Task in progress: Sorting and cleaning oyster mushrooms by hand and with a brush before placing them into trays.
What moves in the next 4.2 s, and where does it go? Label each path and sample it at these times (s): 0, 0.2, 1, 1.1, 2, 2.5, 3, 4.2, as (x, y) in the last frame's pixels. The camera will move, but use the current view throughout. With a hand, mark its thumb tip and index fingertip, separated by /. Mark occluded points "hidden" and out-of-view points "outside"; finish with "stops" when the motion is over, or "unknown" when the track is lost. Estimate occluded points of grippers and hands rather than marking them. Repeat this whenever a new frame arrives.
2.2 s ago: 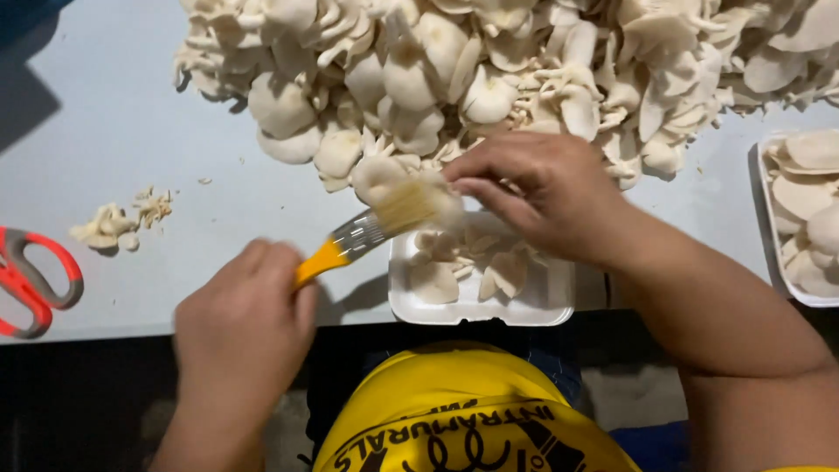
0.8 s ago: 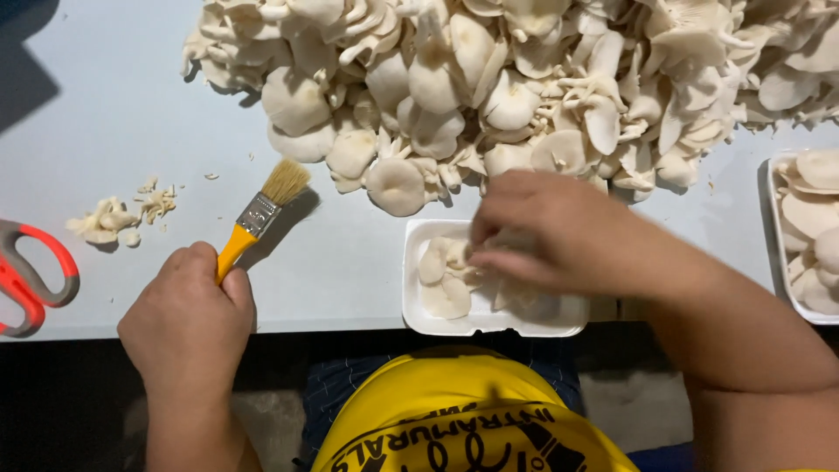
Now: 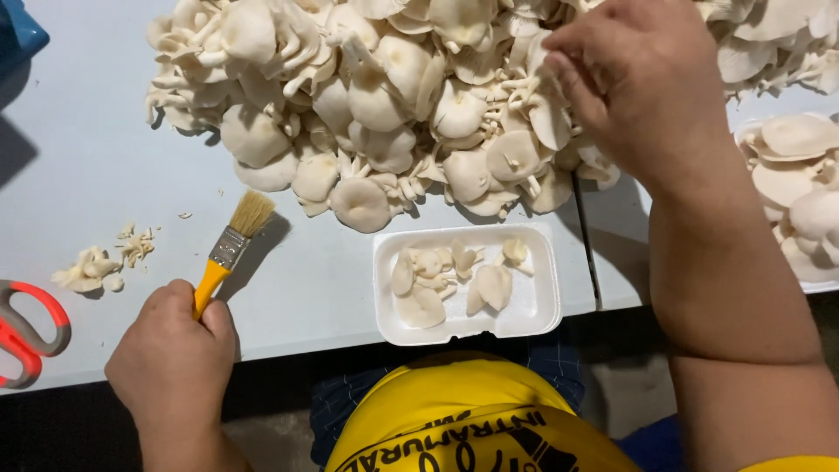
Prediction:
yellow-handled brush: (229, 248) (230, 248) (228, 247) (230, 246) (227, 248) (227, 249) (229, 247) (196, 257)
small oyster mushroom piece: hidden hidden (571, 75) (567, 79) (458, 286) (458, 286) (458, 286) hidden
round cream oyster mushroom: hidden hidden hidden hidden hidden (456, 13) (533, 26) (426, 281)
left hand: (200, 310)/(189, 323) (200, 311)/(191, 325) (198, 310)/(188, 325) (197, 310)/(190, 323) (197, 312)/(189, 327) (198, 312)/(190, 327) (198, 307)/(187, 320) (182, 313)/(172, 317)
right hand: (543, 56)/(559, 54) (534, 107)/(520, 72) (579, 55)/(574, 53) (569, 73)/(570, 62) (517, 122)/(516, 115) (480, 35)/(492, 27) (550, 23)/(571, 19) (416, 282)/(405, 249)

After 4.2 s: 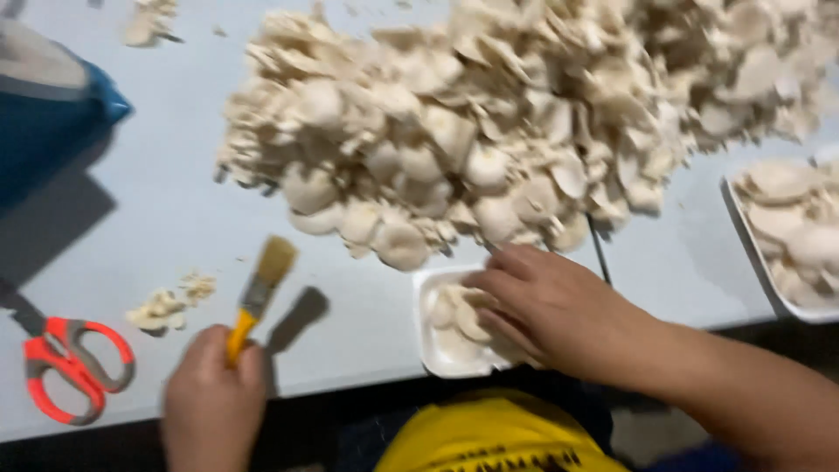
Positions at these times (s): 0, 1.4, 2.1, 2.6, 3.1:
yellow-handled brush: (256, 299) (244, 283) (291, 278) (290, 291) (298, 314)
tiny oyster mushroom: hidden hidden (431, 187) (342, 241) (343, 263)
left hand: (242, 352)/(233, 356) (245, 320)/(236, 340) (269, 330)/(258, 337) (262, 346)/(250, 359) (271, 375)/(255, 389)
right hand: (476, 314)/(463, 285) (526, 114)/(511, 84) (429, 191)/(431, 193) (321, 252)/(337, 248) (339, 257)/(346, 261)

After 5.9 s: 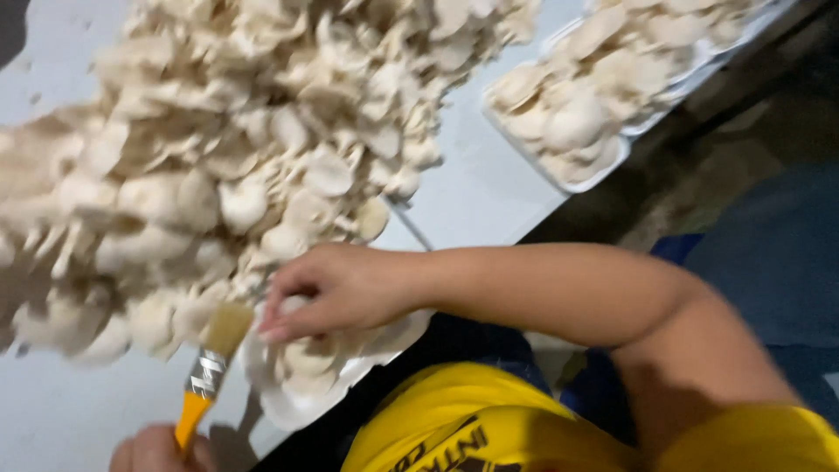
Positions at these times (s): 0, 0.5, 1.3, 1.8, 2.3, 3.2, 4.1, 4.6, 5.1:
yellow-handled brush: hidden (106, 449) (101, 456) (97, 456) (95, 451) (104, 444) (201, 391) (168, 407) (168, 407)
tiny oyster mushroom: hidden (386, 245) (392, 304) (392, 304) (392, 304) (392, 304) hidden hidden hidden
flat white oyster mushroom: hidden hidden hidden hidden hidden (365, 51) (336, 298) (314, 369) (307, 379)
right hand: (273, 330)/(273, 331) (379, 250)/(368, 253) (375, 154)/(392, 150) (438, 119)/(433, 111) (436, 146)/(435, 139) (373, 57)/(368, 50) (354, 288)/(353, 281) (325, 364)/(343, 348) (320, 370)/(342, 354)

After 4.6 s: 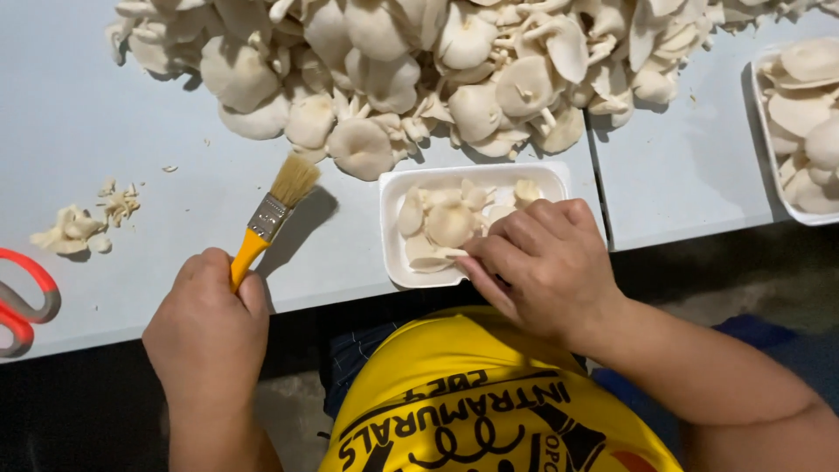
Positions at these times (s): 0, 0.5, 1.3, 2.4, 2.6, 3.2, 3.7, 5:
yellow-handled brush: (270, 218) (270, 217) (261, 214) (253, 213) (255, 213) (287, 171) (242, 173) (175, 243)
flat white oyster mushroom: (435, 256) (424, 261) (417, 259) (417, 259) (417, 259) (417, 259) (417, 259) hidden
round-capped oyster mushroom: hidden hidden hidden outside outside (444, 33) (430, 89) (427, 250)
left hand: (238, 281)/(225, 291) (239, 279)/(228, 291) (239, 279)/(227, 290) (231, 274)/(220, 290) (231, 274)/(221, 286) (258, 239)/(245, 245) (205, 245)/(196, 260) (166, 317)/(154, 334)
right hand: (456, 257)/(480, 251) (449, 260)/(477, 257) (480, 13)/outside outside outside (485, 17)/outside (460, 76)/(448, 54) (477, 265)/(460, 235)

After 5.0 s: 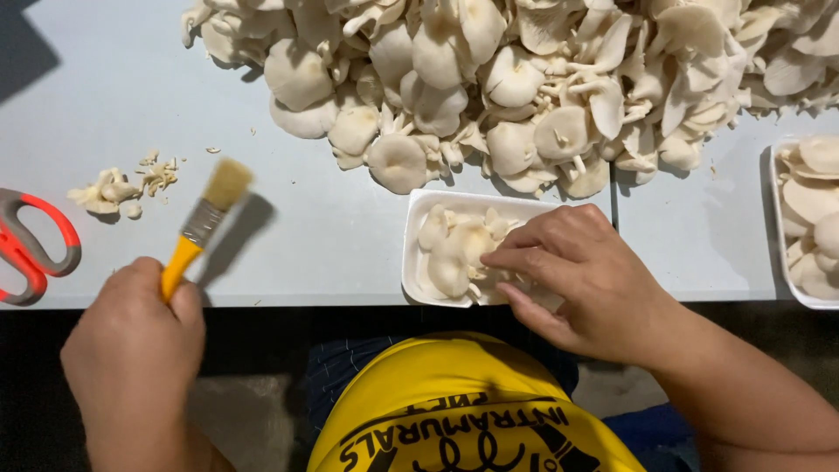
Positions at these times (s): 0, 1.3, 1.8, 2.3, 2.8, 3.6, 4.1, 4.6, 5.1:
yellow-handled brush: (202, 223) (403, 284) (403, 284) (245, 298) (265, 295) (270, 211) (257, 173) (261, 182) (259, 183)
thin white oyster mushroom: hidden hidden hidden hidden hidden hidden hidden (493, 132) (493, 115)
left hand: (179, 293)/(163, 308) (317, 314)/(320, 329) (319, 313)/(318, 331) (213, 365)/(183, 371) (221, 356)/(199, 365) (230, 266)/(208, 272) (228, 228)/(213, 244) (229, 227)/(223, 246) (228, 228)/(221, 246)
right hand: (497, 293)/(486, 262) (475, 308)/(494, 285) (510, 266)/(512, 254) (179, 187)/(177, 189) (221, 133)/(248, 129) (664, 18)/(656, 12) outside (479, 155)/(490, 133) (497, 123)/(505, 110)

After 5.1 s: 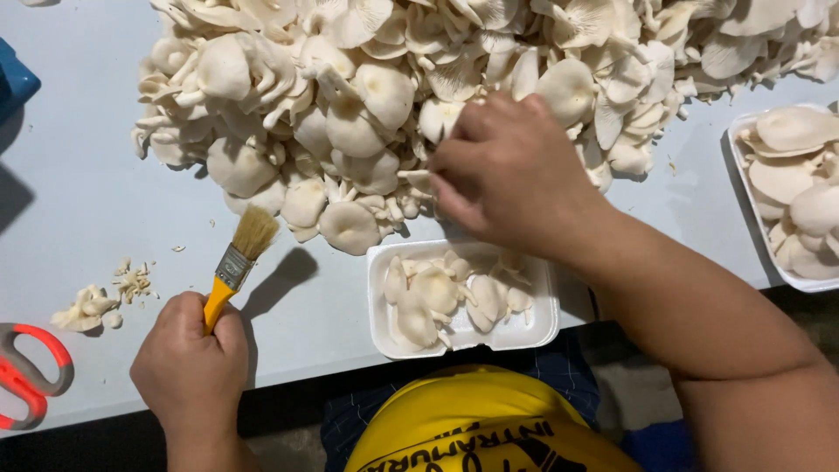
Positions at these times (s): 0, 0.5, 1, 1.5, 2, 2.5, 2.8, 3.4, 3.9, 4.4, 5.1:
thin white oyster mushroom: (419, 178) (510, 89) (545, 75) (510, 131) (476, 261) (471, 271) stops
right hand: (430, 180)/(438, 164) (524, 78)/(525, 75) (530, 74)/(519, 69) (502, 133)/(481, 127) (495, 254)/(495, 263) (427, 213)/(388, 192) (437, 205)/(422, 193) (534, 297)/(532, 273) (540, 289)/(537, 247) (555, 176)/(572, 165) (606, 163)/(614, 153)

